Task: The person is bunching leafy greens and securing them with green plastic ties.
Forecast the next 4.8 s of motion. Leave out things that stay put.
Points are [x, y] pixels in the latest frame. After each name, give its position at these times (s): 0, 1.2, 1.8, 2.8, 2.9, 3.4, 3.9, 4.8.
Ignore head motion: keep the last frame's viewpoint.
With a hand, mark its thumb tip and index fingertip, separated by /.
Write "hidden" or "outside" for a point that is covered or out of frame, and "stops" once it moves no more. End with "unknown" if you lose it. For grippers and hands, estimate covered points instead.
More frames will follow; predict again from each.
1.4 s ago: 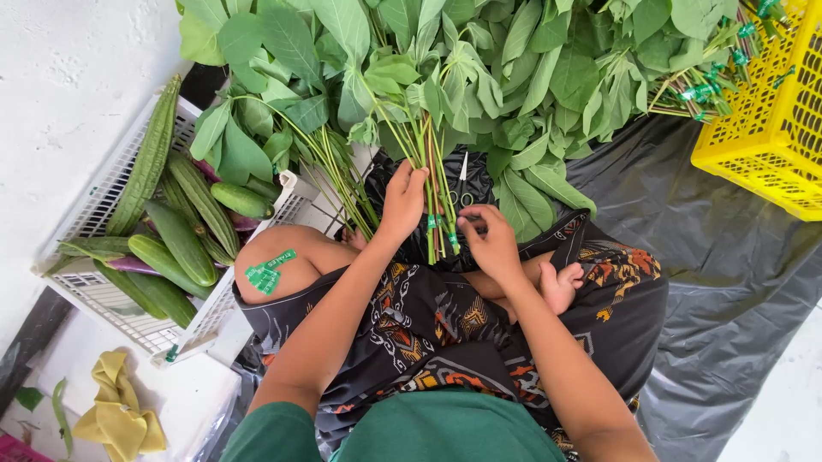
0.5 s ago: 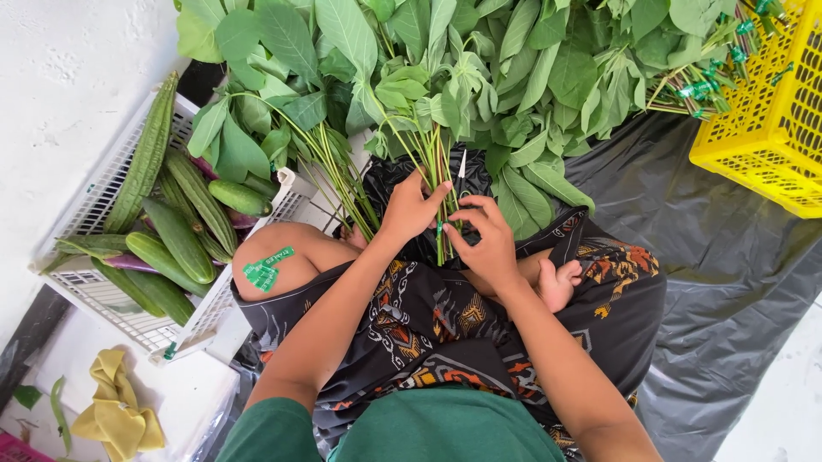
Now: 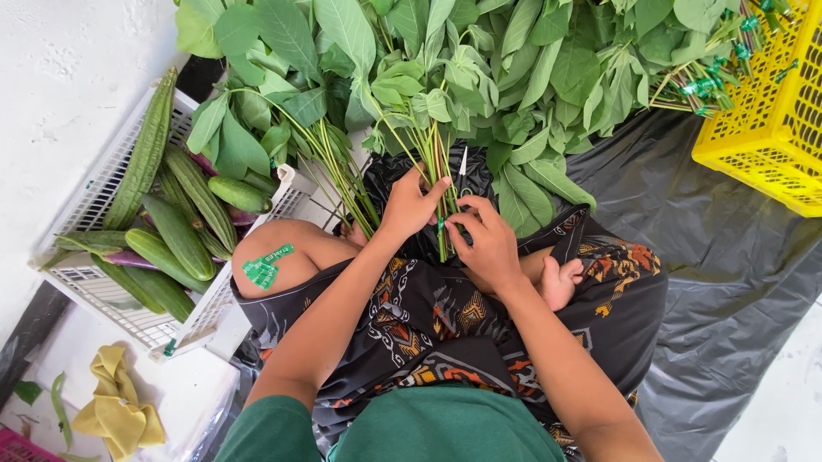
green plastic tie: [441, 225] [444, 225] [447, 221] [451, 220] [451, 220] [447, 219] [445, 222] [456, 217]
left hand: [443, 181]/[437, 175] [454, 198]/[442, 206] [453, 190]/[442, 220] [456, 188]/[442, 222] [454, 187]/[441, 220] [451, 186]/[440, 217] [451, 187]/[438, 220] [452, 200]/[462, 188]
right hand: [451, 220]/[453, 221] [454, 220]/[455, 220] [461, 213]/[460, 216] [462, 216]/[464, 209] [463, 216]/[461, 210] [465, 219]/[461, 208] [459, 227]/[459, 225] [467, 222]/[472, 215]

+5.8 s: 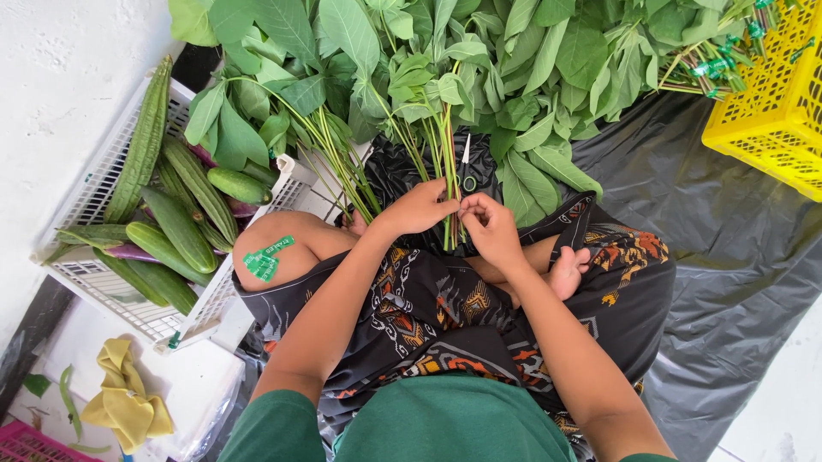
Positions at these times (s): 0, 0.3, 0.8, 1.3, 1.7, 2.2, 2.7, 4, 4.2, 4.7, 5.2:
left hand: [453, 202]/[460, 184] [452, 200]/[460, 185] [456, 200]/[461, 197] [456, 197]/[454, 198] [455, 196]/[455, 200] [453, 204]/[448, 211] [456, 203]/[446, 212] [470, 192]/[459, 211] [468, 191]/[453, 213] [463, 200]/[447, 211] [458, 179]/[435, 205]
right hand: [463, 214]/[459, 212] [465, 211]/[459, 213] [464, 213]/[463, 209] [463, 211]/[461, 206] [463, 210]/[460, 206] [463, 212]/[466, 210] [466, 211]/[470, 214] [481, 192]/[460, 206] [476, 195]/[456, 211] [468, 200]/[451, 213] [476, 210]/[465, 205]

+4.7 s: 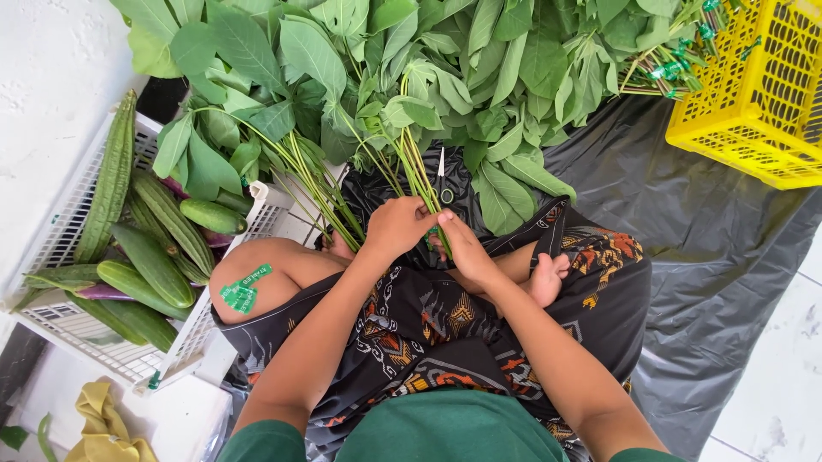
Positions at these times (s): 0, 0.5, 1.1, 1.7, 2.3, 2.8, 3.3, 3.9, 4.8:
bunch of leafy greens: [406, 128] [412, 120] [413, 108] [372, 126] [273, 123] [258, 145] [245, 109] stops
green plastic tie: hidden hidden hidden hidden hidden hidden [275, 180] [174, 270] hidden
left hand: [437, 214]/[423, 225] [430, 196]/[409, 222] [420, 179]/[421, 183] [415, 183]/[418, 167] [306, 156]/[294, 173] [268, 173]/[270, 171] [266, 187]/[255, 152] [166, 289]/[124, 254] [234, 258]/[212, 245]
right hand: [443, 214]/[427, 227] [451, 223]/[441, 218] [445, 222]/[446, 227] [435, 228]/[431, 236] [356, 211]/[344, 211] [325, 236]/[329, 230] [304, 226]/[299, 215] [188, 265]/[193, 256] [370, 205]/[372, 202]

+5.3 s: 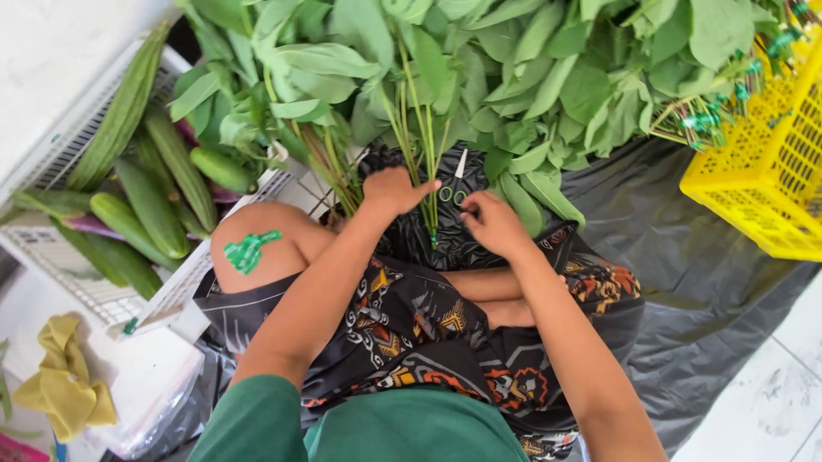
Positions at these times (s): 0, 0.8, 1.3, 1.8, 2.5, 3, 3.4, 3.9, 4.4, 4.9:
bunch of leafy greens: [414, 90] [425, 60] outside [399, 4] outside outside outside outside outside outside
small green-handled scissors: [456, 184] [467, 198] [464, 208] [472, 197] [462, 197] [488, 188] [480, 190] [482, 188] [450, 224] [459, 228]
green plastic tie: [433, 239] [453, 255] [412, 199] [474, 224] [398, 165] [438, 168] [436, 175] [434, 184] [442, 179] [440, 177]
left hand: [434, 180]/[400, 184] [461, 170]/[454, 129] [427, 108]/[412, 92] [466, 148]/[439, 108] [389, 78]/[396, 102] [428, 120]/[422, 114] [429, 115]/[440, 98] [435, 117]/[443, 130] [439, 118]/[443, 115] [437, 116]/[442, 116]
right hand: [466, 219]/[465, 210] [470, 219]/[482, 198] [468, 224]/[473, 206] [468, 211]/[475, 193] [467, 221]/[472, 201] [486, 197]/[486, 187] [483, 202]/[479, 190] [484, 206]/[482, 189] [449, 239]/[448, 235] [477, 236]/[445, 235]

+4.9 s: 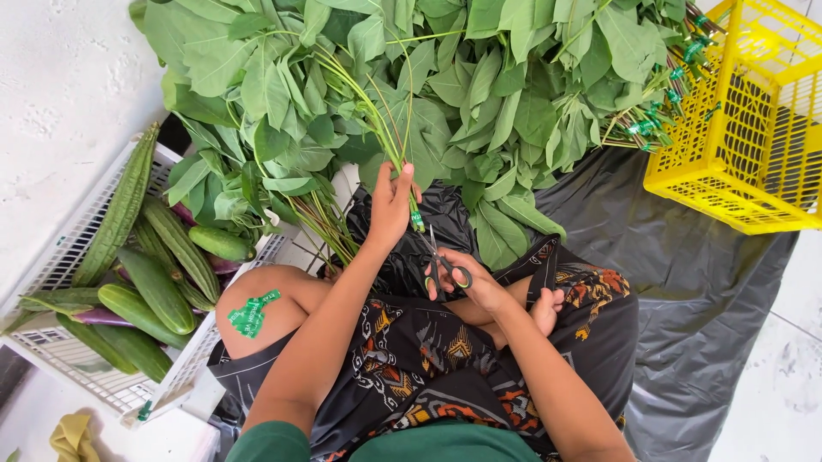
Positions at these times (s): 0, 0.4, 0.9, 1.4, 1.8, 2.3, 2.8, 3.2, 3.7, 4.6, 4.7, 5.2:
bunch of leafy greens: [334, 67] [332, 68] [331, 66] [328, 67] [329, 67] [330, 70] [333, 67] [334, 65] [336, 53] [341, 49] [337, 44] [330, 61]
small green-handled scissors: [441, 264] [440, 260] [440, 258] [431, 259] [429, 259] [430, 253] [443, 240] [448, 253] [444, 243] stops
left hand: [405, 168]/[411, 165] [402, 170]/[410, 167] [404, 169]/[410, 168] [398, 173]/[413, 171] [391, 171]/[411, 172] [389, 171]/[408, 174] [390, 168]/[408, 171] [393, 168]/[410, 170] [399, 163]/[416, 168] [420, 171]/[418, 162] [415, 169]/[419, 161] [430, 180]/[417, 158]
right hand: [454, 271]/[429, 272] [453, 265]/[433, 270] [440, 265]/[434, 267] [423, 274]/[425, 259] [423, 272]/[426, 259] [427, 262]/[435, 247] [442, 252]/[450, 247] [444, 253]/[449, 244] [441, 230]/[446, 217] [433, 214]/[432, 218] [435, 211]/[430, 215] [456, 221]/[453, 213]

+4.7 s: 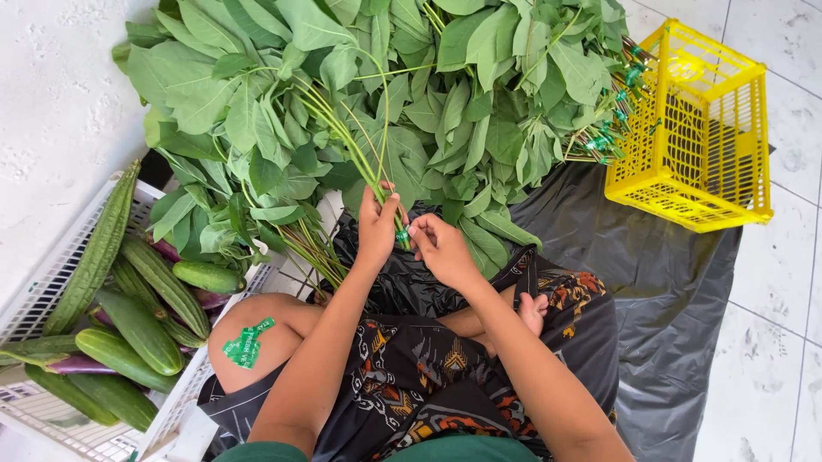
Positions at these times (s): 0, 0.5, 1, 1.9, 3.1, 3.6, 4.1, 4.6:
bunch of leafy greens: [308, 92] [302, 108] [311, 117] [311, 114] [317, 131] stops
green plastic tie: [402, 236] [407, 234] [423, 239] [425, 229] [446, 261] [354, 269] [177, 359] [161, 367]
left hand: [392, 195]/[395, 187] [407, 203]/[392, 186] [420, 234]/[398, 186] [420, 232]/[406, 187] [429, 252]/[432, 253] [329, 274]/[340, 264] [148, 378]/[160, 380] [158, 382]/[144, 371]
right hand: [414, 231]/[410, 236] [433, 240]/[430, 233] [429, 247]/[429, 236] [433, 231]/[430, 230] [456, 251]/[455, 246] [373, 261]/[370, 258] [190, 344]/[183, 348] [179, 360]/[170, 353]

